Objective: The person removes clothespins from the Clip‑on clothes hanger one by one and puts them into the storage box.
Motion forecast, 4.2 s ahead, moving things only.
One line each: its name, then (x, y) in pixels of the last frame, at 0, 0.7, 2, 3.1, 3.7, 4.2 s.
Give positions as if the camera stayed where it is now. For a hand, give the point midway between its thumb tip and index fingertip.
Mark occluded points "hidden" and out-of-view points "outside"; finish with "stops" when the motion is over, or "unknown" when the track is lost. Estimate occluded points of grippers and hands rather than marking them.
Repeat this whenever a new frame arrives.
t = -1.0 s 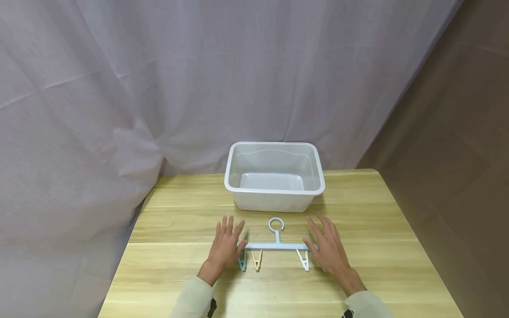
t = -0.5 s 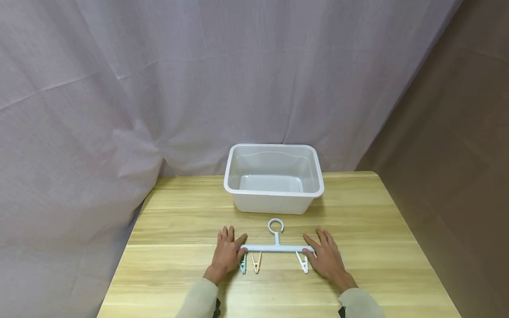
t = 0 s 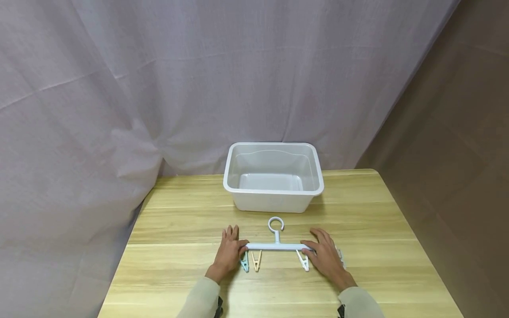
light blue clip-on hanger: (278, 246) (280, 245) (275, 224) (268, 216) stops
gray clothespin: (340, 258) (340, 251) hidden (334, 211) (337, 214) (341, 208)
white clothespin: (304, 261) (304, 261) (298, 229) (294, 219) (292, 217) (293, 215)
left hand: (257, 244) (257, 241) (261, 227) (251, 221) stops
right hand: (310, 245) (313, 247) (313, 220) (334, 205) (337, 210) (340, 207)

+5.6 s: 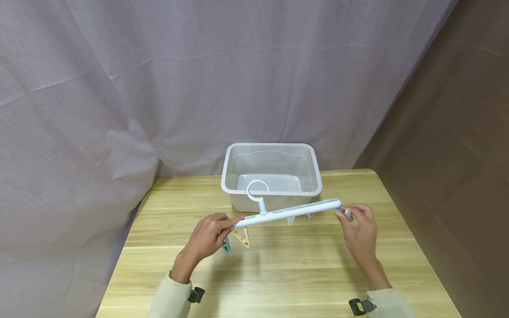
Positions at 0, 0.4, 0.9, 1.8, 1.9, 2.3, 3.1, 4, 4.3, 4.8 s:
gray clothespin: (348, 214) (348, 215) (348, 215) (347, 214) (347, 212) (337, 199) (312, 179) (295, 187) (290, 189) (290, 189)
right hand: (347, 212) (347, 211) (348, 210) (347, 210) (346, 208) (337, 197) (313, 178) (304, 175) (305, 174) (316, 175)

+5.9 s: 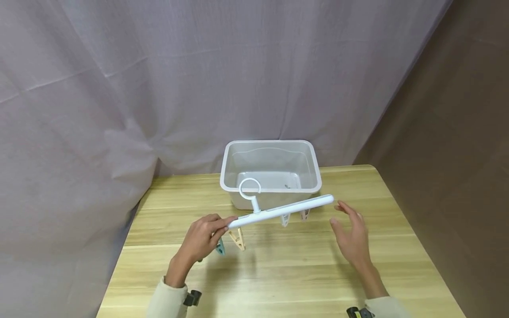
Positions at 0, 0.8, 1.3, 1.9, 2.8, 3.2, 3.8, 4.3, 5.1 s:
pink clothespin: (305, 214) (310, 214) (312, 214) (313, 218) (318, 217) (322, 217) (319, 219) (317, 219) (326, 218)
right hand: (343, 208) (322, 209) (317, 212) (315, 214) (319, 218) (321, 217) (322, 213) (322, 213) (330, 213)

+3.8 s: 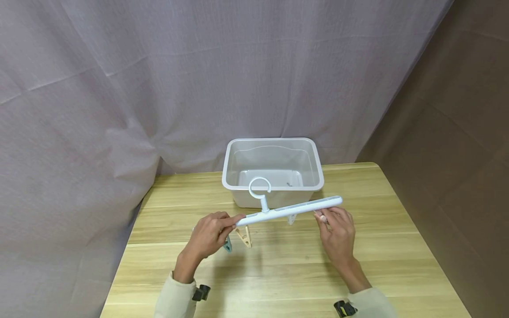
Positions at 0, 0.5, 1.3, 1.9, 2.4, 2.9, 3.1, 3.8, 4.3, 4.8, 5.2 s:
pink clothespin: (321, 216) (320, 216) (328, 216) (337, 210) (336, 193) (319, 180) (316, 175) (296, 178) stops
right hand: (324, 210) (324, 211) (332, 211) (336, 203) (335, 188) (323, 179) (318, 174) (309, 172) (311, 173) (317, 175) (326, 185)

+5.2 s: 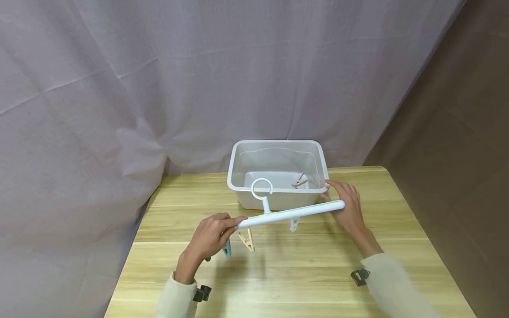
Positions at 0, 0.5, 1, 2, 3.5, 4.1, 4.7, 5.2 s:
white clothespin: (294, 224) (297, 223) (297, 222) (304, 219) (307, 219) (308, 220) (309, 221) (321, 221)
right hand: (332, 189) (325, 208) (315, 217) (306, 218) (308, 223) (311, 216) (311, 217) (323, 219)

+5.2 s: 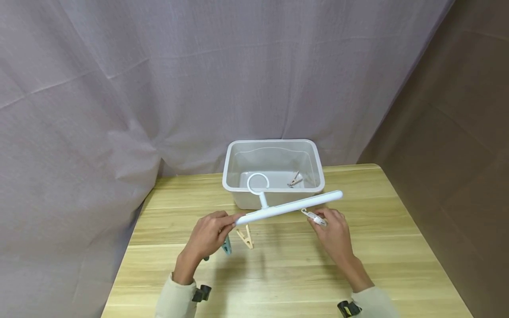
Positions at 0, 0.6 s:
white clothespin: (317, 219) (317, 189)
right hand: (319, 217) (322, 189)

